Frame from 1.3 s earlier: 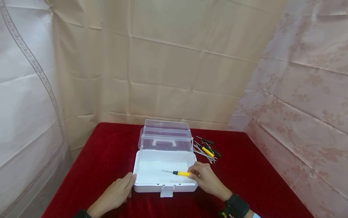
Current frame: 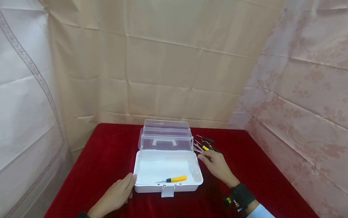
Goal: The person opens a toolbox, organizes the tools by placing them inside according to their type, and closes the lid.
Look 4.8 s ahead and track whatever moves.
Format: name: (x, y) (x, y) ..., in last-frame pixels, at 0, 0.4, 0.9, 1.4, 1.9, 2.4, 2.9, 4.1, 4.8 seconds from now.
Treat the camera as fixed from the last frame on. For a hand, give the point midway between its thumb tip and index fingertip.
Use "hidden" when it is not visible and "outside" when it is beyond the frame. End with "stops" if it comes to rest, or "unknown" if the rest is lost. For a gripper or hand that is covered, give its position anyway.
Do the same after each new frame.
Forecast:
yellow-handled screwdriver with black collar: (204, 148) (204, 148) (206, 148) (208, 149) (208, 149) (212, 151) (217, 154) (212, 149) (207, 150)
right hand: (199, 158) (214, 154) (213, 155) (214, 154) (215, 154) (218, 157) (222, 161) (218, 156) (214, 156)

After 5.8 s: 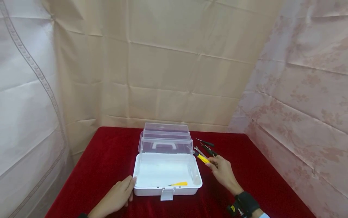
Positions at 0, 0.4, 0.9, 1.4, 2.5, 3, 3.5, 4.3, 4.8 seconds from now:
yellow-handled screwdriver with black collar: (201, 157) (199, 158) (198, 159) (195, 159) (189, 161) (186, 163) (184, 165) (182, 167) (181, 168)
right hand: (207, 163) (207, 163) (205, 164) (204, 163) (198, 166) (195, 167) (193, 169) (192, 170) (190, 171)

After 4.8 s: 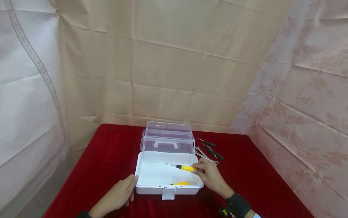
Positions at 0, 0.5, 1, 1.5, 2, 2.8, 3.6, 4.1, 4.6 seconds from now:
yellow-handled screwdriver with black collar: (183, 168) (182, 171) (180, 179) (176, 165) stops
silver open-ended wrench: (206, 158) (206, 158) (206, 158) (206, 158) (204, 159) (208, 153) (211, 153) (211, 151) (209, 149)
right hand: (192, 170) (191, 172) (190, 174) (210, 160) (214, 164) (219, 161) (221, 161) (220, 158) (218, 156)

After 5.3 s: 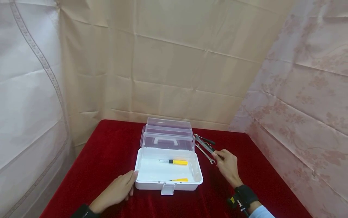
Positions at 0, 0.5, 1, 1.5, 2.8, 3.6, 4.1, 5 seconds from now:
silver open-ended wrench: (205, 146) (201, 146) (199, 147) (197, 147) (191, 149) (188, 149) (186, 150) (179, 150)
right hand: (214, 154) (211, 153) (208, 154) (206, 154) (202, 152) (199, 152) (197, 153) (191, 153)

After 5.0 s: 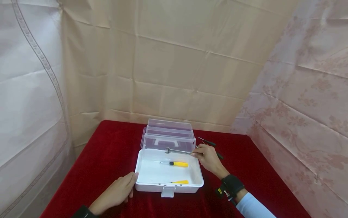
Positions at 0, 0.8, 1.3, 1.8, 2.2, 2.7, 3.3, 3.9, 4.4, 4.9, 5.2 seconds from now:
silver open-ended wrench: (201, 150) (201, 150) (206, 155) (207, 157) (212, 156) (213, 152) (213, 147) (213, 147) (211, 146) stops
right hand: (192, 154) (204, 151) (213, 164) (215, 163) (220, 164) (221, 160) (222, 155) stops

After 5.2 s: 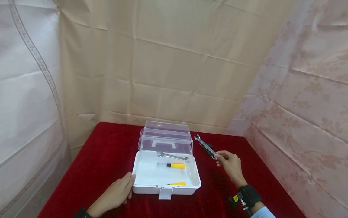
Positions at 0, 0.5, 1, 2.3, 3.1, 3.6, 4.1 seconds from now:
silver open-ended wrench: (207, 147) (205, 148) (203, 150) (202, 150) (199, 151) (193, 151) (190, 152)
right hand: (217, 154) (214, 155) (212, 156) (212, 154) (210, 154) (204, 154) (201, 155)

